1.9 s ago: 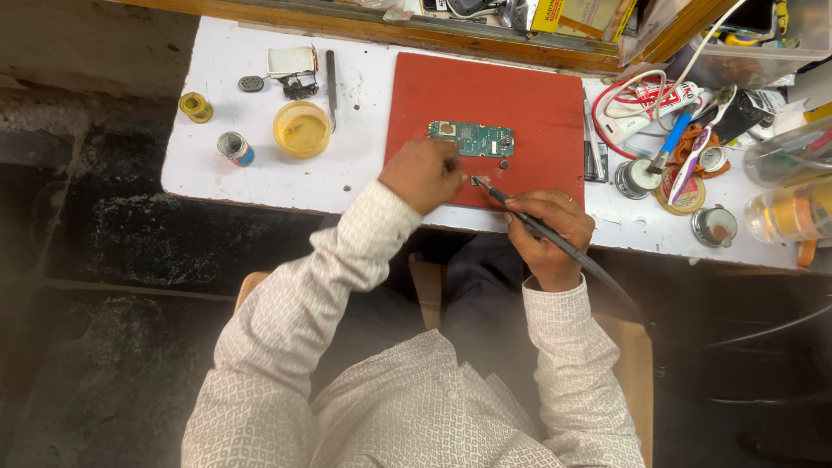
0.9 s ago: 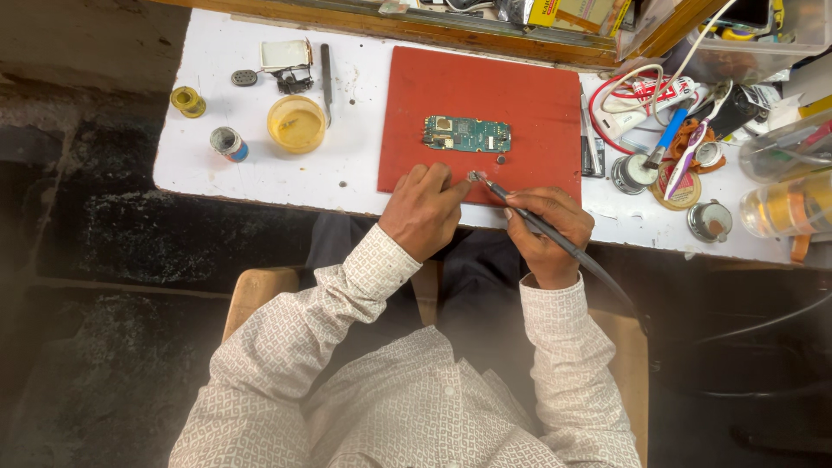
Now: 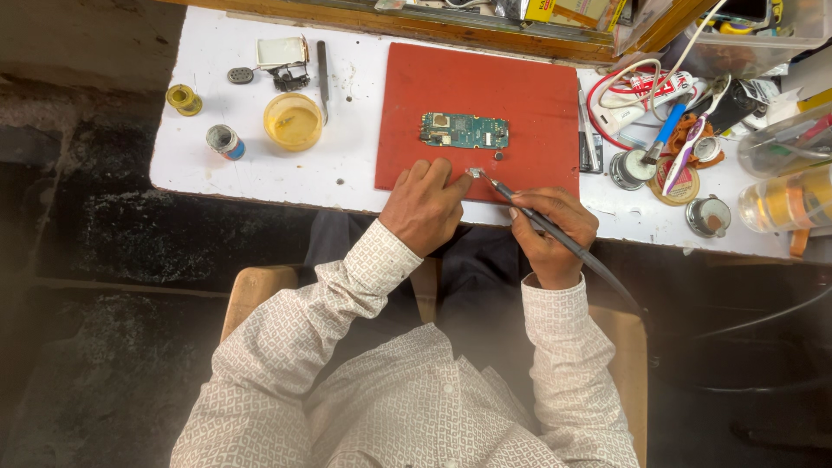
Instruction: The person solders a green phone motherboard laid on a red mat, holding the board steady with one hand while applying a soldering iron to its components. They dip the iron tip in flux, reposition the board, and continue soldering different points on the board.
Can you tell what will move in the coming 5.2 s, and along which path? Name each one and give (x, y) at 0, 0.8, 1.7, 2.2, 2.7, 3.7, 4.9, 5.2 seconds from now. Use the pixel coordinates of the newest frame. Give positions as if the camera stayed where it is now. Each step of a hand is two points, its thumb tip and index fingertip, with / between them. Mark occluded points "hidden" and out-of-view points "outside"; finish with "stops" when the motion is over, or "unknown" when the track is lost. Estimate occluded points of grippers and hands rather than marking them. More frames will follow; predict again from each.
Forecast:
black soldering iron: (532, 213) (534, 213) (582, 172) hidden hidden (572, 203) (543, 206) (542, 206)
left hand: (451, 200)/(466, 175) (451, 202)/(465, 175) (496, 183)/(512, 155) (500, 178)/(517, 153) (495, 186)/(514, 157) (457, 206)/(461, 184) (486, 210)/(473, 183) (484, 208)/(473, 185)
right hand: (517, 207)/(520, 197) (518, 205)/(521, 196) (577, 176)/(583, 168) unknown

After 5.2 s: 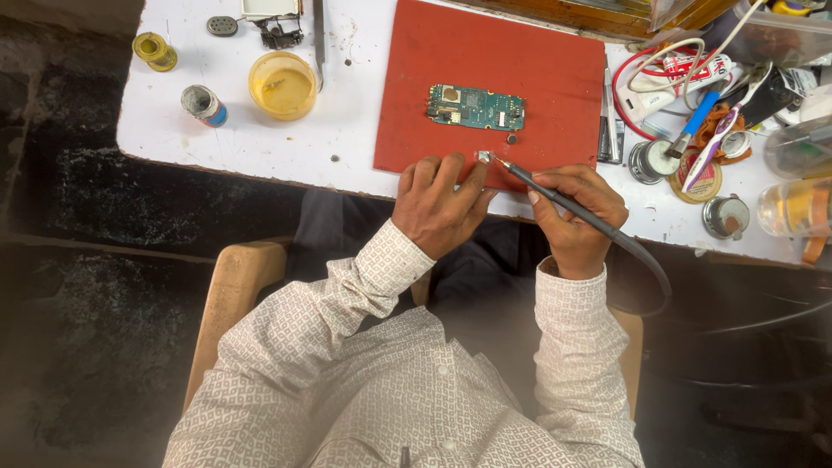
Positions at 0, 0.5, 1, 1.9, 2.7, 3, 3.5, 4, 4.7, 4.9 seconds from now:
left hand: (488, 191)/(478, 166) (486, 189)/(479, 167) (486, 190)/(479, 165) (487, 190)/(479, 166) (482, 188)/(477, 169) (474, 145)/(460, 142) (478, 147)/(459, 135) stops

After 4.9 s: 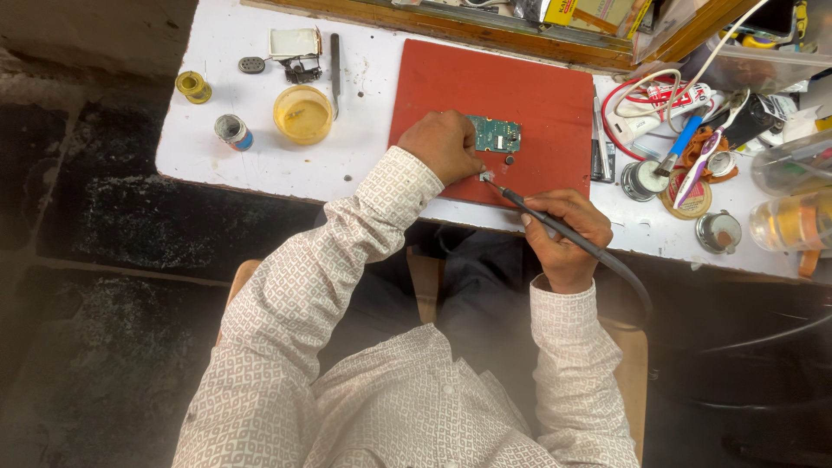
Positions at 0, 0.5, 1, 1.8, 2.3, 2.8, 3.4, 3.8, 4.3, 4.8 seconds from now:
black soldering iron: (537, 214) (540, 214) (536, 217) (548, 213) (550, 203) (547, 206) (549, 204) (555, 205) (551, 198) (551, 197)
left hand: (480, 169)/(463, 158) (481, 169)/(463, 160) (481, 171)/(462, 161) (478, 167)/(461, 160) (473, 170)/(458, 165) (473, 170)/(459, 164) (473, 170)/(459, 164) (477, 167)/(463, 162) (468, 218)/(468, 202) (481, 211)/(479, 189)

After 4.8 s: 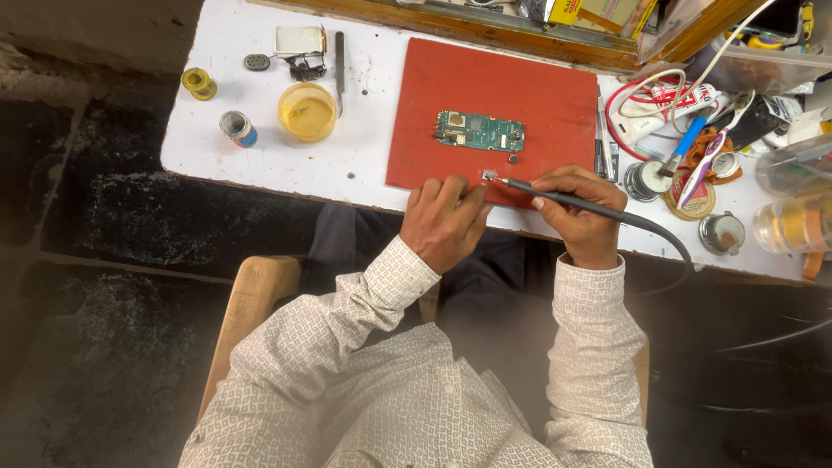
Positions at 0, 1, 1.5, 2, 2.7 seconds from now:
black soldering iron: (554, 196) (546, 207) (539, 207) (547, 208) (587, 172)
small silver metal component: (489, 174) (489, 174) (488, 174) (488, 172) (513, 158)
left hand: (483, 210)/(482, 188) (492, 208)/(483, 180) (491, 205)/(483, 181) (490, 205)/(483, 184) (517, 186)/(515, 168)
right hand: (534, 199)/(539, 185) (531, 203)/(539, 191) (525, 204)/(531, 191) (536, 205)/(543, 195) (586, 172)/(590, 170)

